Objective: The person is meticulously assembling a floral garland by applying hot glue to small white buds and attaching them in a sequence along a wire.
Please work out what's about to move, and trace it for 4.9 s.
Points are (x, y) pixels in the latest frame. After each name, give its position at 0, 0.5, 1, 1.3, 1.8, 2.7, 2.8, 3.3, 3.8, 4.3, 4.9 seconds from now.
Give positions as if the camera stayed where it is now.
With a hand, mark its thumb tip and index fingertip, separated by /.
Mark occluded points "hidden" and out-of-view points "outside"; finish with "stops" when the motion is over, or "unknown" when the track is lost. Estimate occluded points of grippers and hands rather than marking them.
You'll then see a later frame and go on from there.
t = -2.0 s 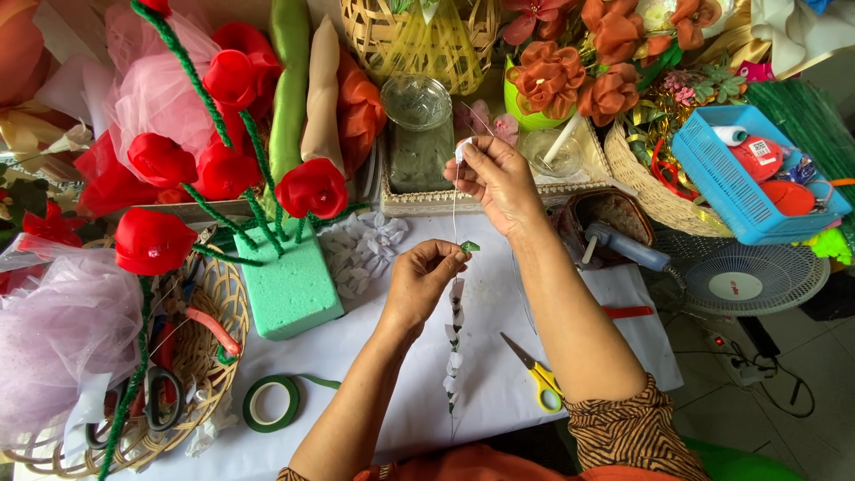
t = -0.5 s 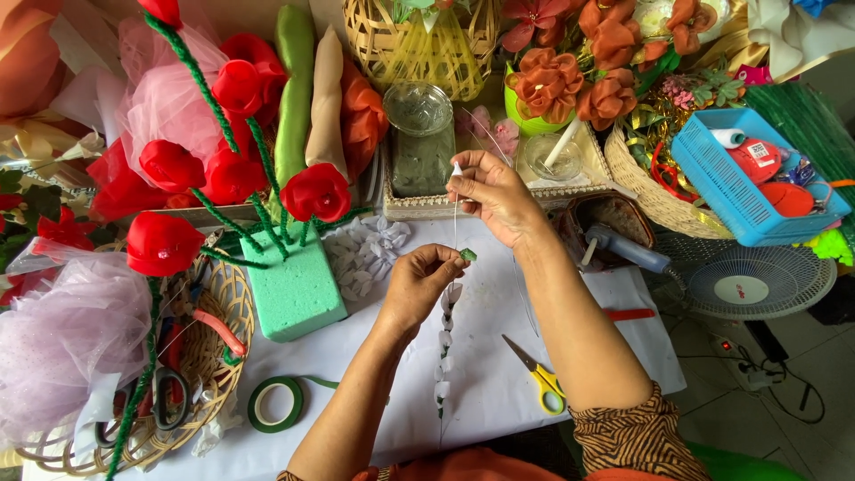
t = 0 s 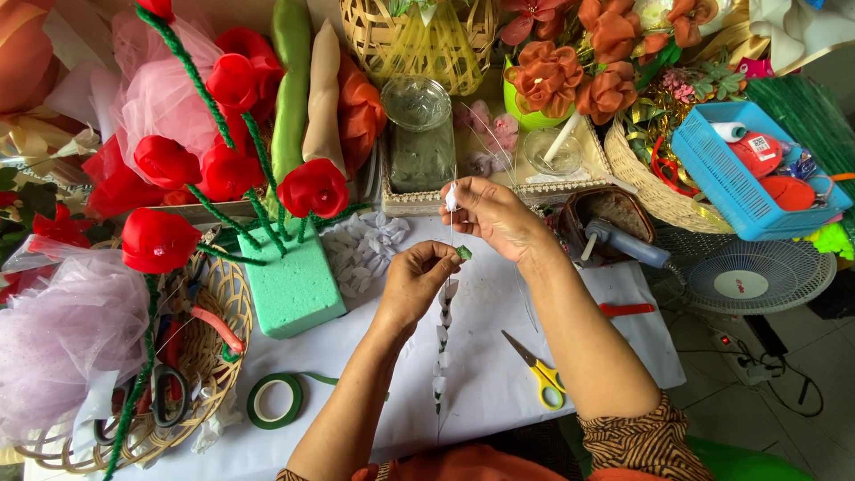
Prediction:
wire garland of white buds: (444, 325) (445, 306) (456, 304) (463, 300) (461, 307) stops
white fabric bud: (452, 199) (434, 209) (437, 205) (428, 208) (440, 210) (443, 216) stops
small piece of green floral tape: (462, 253) (449, 234) (453, 231) (450, 230) (458, 238) (437, 229) (437, 230) (434, 228) (437, 232) (438, 234) (447, 231)
left hand: (462, 257)/(462, 259) (448, 240)/(450, 242) (453, 237)/(455, 238) (447, 236)/(450, 238) (453, 242)/(457, 242) (435, 236)/(436, 237) (434, 237)/(435, 240) (429, 234)/(429, 236) (433, 238)/(435, 237) stops
right hand: (451, 189)/(444, 191) (471, 209)/(463, 209) (457, 216)/(454, 218) (456, 236)/(456, 234) (450, 250)/(450, 247) (448, 264)/(447, 259) (448, 266)/(447, 261) (445, 268)/(447, 262) (446, 267)/(443, 259) (445, 269)/(444, 262) (442, 273)/(442, 265)

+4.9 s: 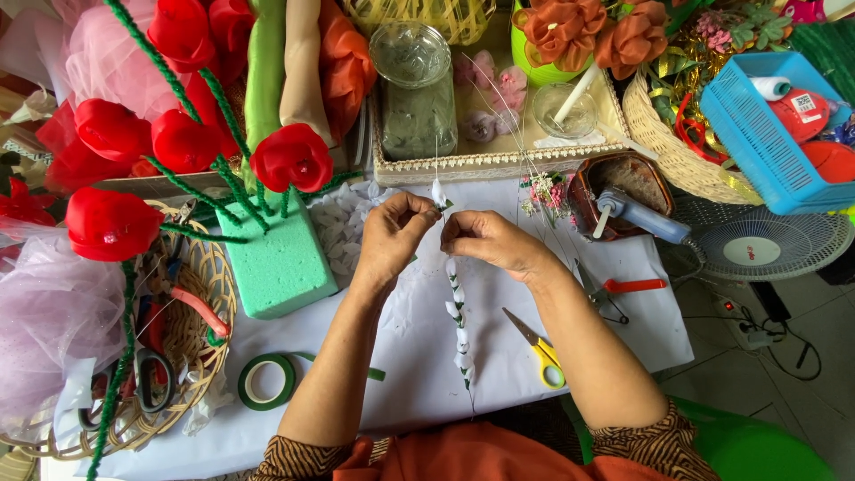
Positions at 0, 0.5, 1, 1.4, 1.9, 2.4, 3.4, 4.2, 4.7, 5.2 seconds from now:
wire garland of white buds: (456, 291) (455, 293) (447, 297) (451, 300) (450, 301) (451, 302) (479, 296) (478, 297) (467, 298) (478, 297)
white fabric bud: (438, 194) (434, 193) (431, 193) (432, 197) (430, 201) (429, 200) (438, 196) (435, 201) (423, 205) (423, 209)
small piece of green floral tape: (445, 206) (444, 205) (441, 207) (441, 212) (442, 213) (443, 213) (445, 211) (442, 220) (433, 220) (435, 223)
left hand: (432, 216)/(434, 216) (428, 213)/(424, 204) (435, 203)/(420, 199) (433, 212)/(421, 194) (431, 217)/(420, 195) (430, 216)/(420, 191) (422, 214)/(425, 189) (439, 221)/(442, 214) (432, 219)/(431, 214) (434, 223)/(425, 198)
right hand: (440, 252)/(440, 243) (442, 253)/(440, 241) (438, 258)/(435, 245) (441, 232)/(445, 209) (446, 213)/(444, 212) (455, 219)/(439, 211) (454, 227)/(452, 208) (451, 232)/(447, 213) (443, 237)/(440, 218) (444, 238)/(440, 219)

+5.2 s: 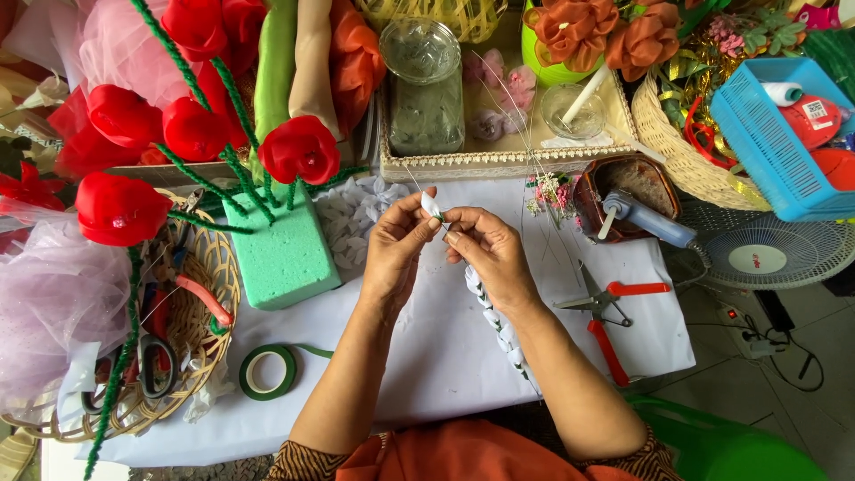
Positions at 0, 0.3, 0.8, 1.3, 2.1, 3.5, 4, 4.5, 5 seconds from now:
wire garland of white buds: (481, 294) (484, 294) (480, 295) (489, 314) (504, 345) (478, 321) (473, 300) (473, 300) (481, 300)
left hand: (440, 219)/(431, 194) (444, 222)/(438, 199) (449, 223)/(446, 207) (440, 223)/(439, 208) (441, 218)/(433, 206) (442, 225)/(428, 194) (442, 218)/(428, 182) (449, 221)/(434, 186) (452, 227)/(446, 177)
right hand: (449, 235)/(445, 215) (448, 234)/(445, 215) (447, 229)/(449, 216) (445, 227)/(446, 222) (457, 233)/(440, 224) (449, 226)/(447, 234) (446, 234)/(448, 231) (449, 229)/(452, 223) (447, 227)/(449, 221)

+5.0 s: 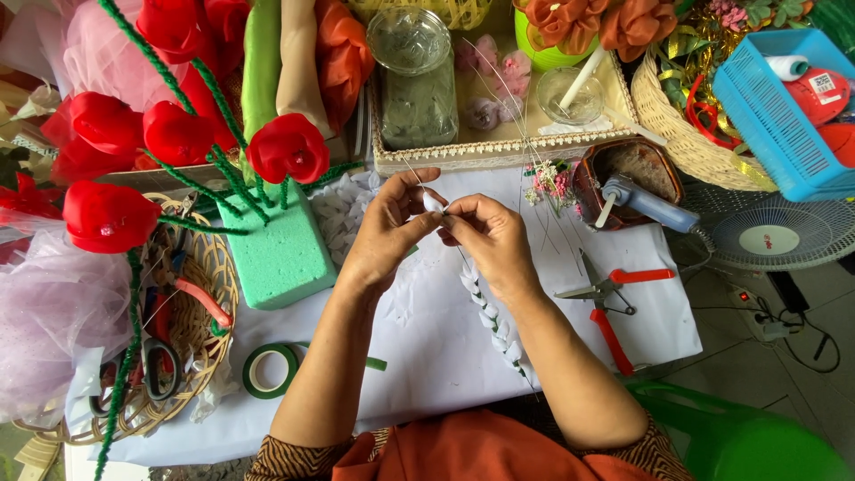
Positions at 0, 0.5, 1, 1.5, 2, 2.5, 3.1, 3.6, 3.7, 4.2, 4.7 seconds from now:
wire garland of white buds: (477, 294) (500, 315) (506, 313) (513, 311) (470, 260) (456, 259) (441, 254) (455, 250) (454, 252) (450, 257) (455, 251)
white fabric bud: (432, 203) (432, 205) (431, 204) (441, 173) (438, 141) (429, 152) (418, 134) (423, 141) (425, 143) (442, 149) (444, 141)
small piece of green floral tape: hidden hidden hidden hidden (439, 160) (432, 156) (423, 152) (433, 157) (435, 161) (444, 168) (444, 160)
left hand: (445, 221)/(438, 170) (435, 216)/(429, 181) (432, 208)/(424, 190) (435, 186)/(428, 151) (436, 164)/(436, 146) (439, 177)/(437, 161) (427, 152)/(429, 156) (432, 161)/(444, 157) (434, 164)/(445, 157) (445, 172)/(428, 149) (448, 166)/(430, 146)
right hand: (440, 221)/(442, 215) (452, 215)/(452, 214) (449, 218)/(439, 220) (459, 187)/(462, 186) (443, 161)/(443, 157) (436, 173)/(435, 173) (442, 161)/(443, 152) (442, 156)/(447, 110) (447, 148)/(446, 114) (448, 168)/(444, 160) (445, 157)/(443, 150)

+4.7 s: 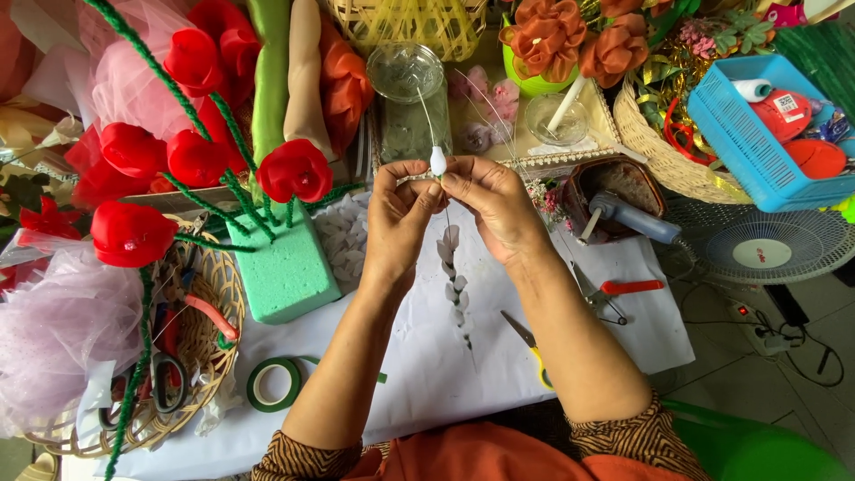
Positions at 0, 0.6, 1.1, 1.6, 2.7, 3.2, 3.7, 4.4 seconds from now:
wire garland of white buds: (450, 262) (440, 268) (433, 266) (436, 263) (438, 270) (428, 271) (418, 266) (422, 272)
white fabric bud: (438, 160) (438, 156) (438, 157) (447, 157) (451, 174) (436, 166) (428, 169) (429, 169)
small piece of green floral tape: (438, 178) hidden hidden (451, 173) (454, 190) (437, 185) (428, 187) (429, 187)
left hand: (442, 183)/(426, 165) (443, 194)/(436, 174) (448, 193)/(444, 176) (452, 197)/(453, 179) (455, 202)/(455, 195) (435, 192)/(441, 192) (428, 193)/(434, 194) (427, 196)/(434, 201)
right hand: (439, 175)/(437, 169) (436, 173)/(446, 171) (439, 176)/(457, 171) (442, 180)/(458, 166) (443, 198)/(447, 178) (442, 188)/(440, 165) (434, 192)/(435, 162) (433, 194)/(439, 166)

